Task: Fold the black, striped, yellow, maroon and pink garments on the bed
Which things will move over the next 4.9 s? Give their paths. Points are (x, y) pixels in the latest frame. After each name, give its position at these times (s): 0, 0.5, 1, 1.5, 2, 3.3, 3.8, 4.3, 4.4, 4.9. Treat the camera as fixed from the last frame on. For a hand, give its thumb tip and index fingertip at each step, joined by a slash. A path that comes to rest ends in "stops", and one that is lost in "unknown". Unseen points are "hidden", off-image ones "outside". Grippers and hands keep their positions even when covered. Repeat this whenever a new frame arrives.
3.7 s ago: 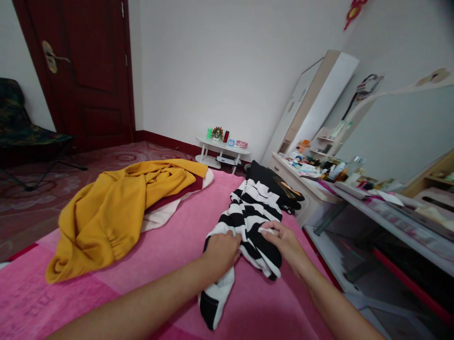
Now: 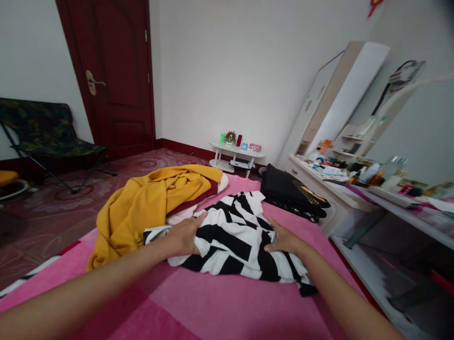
black and white striped top: (233, 238) (238, 258) (236, 260) (228, 220) (169, 193) (146, 196) stops
black hoodie with gold print: (292, 190) (292, 190) (292, 190) (292, 190) (292, 190) (292, 190) (285, 185) (285, 185) (285, 186) (282, 180)
left hand: (199, 252)/(207, 214) (210, 305)/(228, 264) (208, 300)/(226, 258) (180, 250)/(195, 213) (129, 215)/(131, 198) (251, 227)/(248, 215) (250, 226)/(247, 215) (249, 226)/(247, 215) (249, 225)/(247, 215) (248, 217)/(247, 210)
right hand: (267, 250)/(267, 217) (258, 231)/(234, 206) (256, 234)/(250, 224) (256, 193)/(254, 186) (199, 201)/(199, 183) (267, 231)/(269, 225) (298, 202)/(306, 191) (305, 203)/(311, 196) (303, 204)/(311, 193) (288, 190)/(289, 188)

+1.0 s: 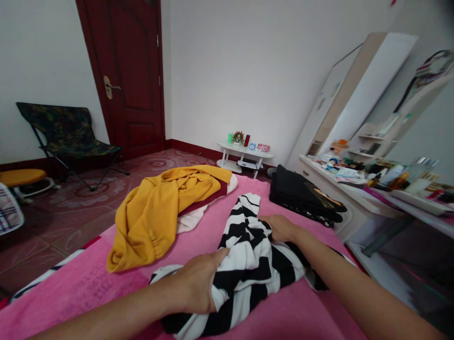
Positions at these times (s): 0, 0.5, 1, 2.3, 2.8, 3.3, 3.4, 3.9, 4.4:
black and white striped top: (247, 263) (240, 222) (180, 192) (159, 195) stops
black hoodie with gold print: (304, 192) (304, 192) (304, 192) (304, 192) (298, 188) (298, 188) (299, 188) (297, 183) (288, 249)
left hand: (224, 303)/(240, 261) (198, 251)/(211, 214) (146, 214)/(147, 197) (263, 229)/(259, 217) (262, 228)/(258, 217) (261, 228)/(258, 218) (261, 228)/(258, 218) (260, 219)/(258, 212) (256, 221)/(261, 218)
right hand: (269, 238)/(261, 227) (270, 196)/(268, 189) (211, 202)/(210, 184) (279, 235)/(281, 229) (312, 205)/(320, 194) (319, 206)/(326, 200) (316, 208)/(326, 196) (302, 193)/(304, 191) (293, 269)/(283, 267)

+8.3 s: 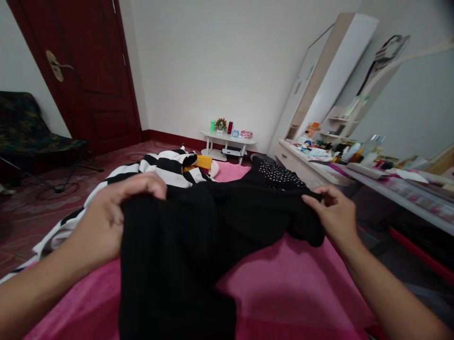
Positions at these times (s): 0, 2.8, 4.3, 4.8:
black hoodie with gold print: (209, 227) (224, 214) (152, 186) hidden
left hand: (175, 204)/(172, 202) (189, 232)/(194, 216) (116, 150)/(117, 156) unknown
right hand: (295, 204)/(300, 203) (259, 168)/(262, 166) (192, 213)/(196, 200) (193, 212)/(196, 200)

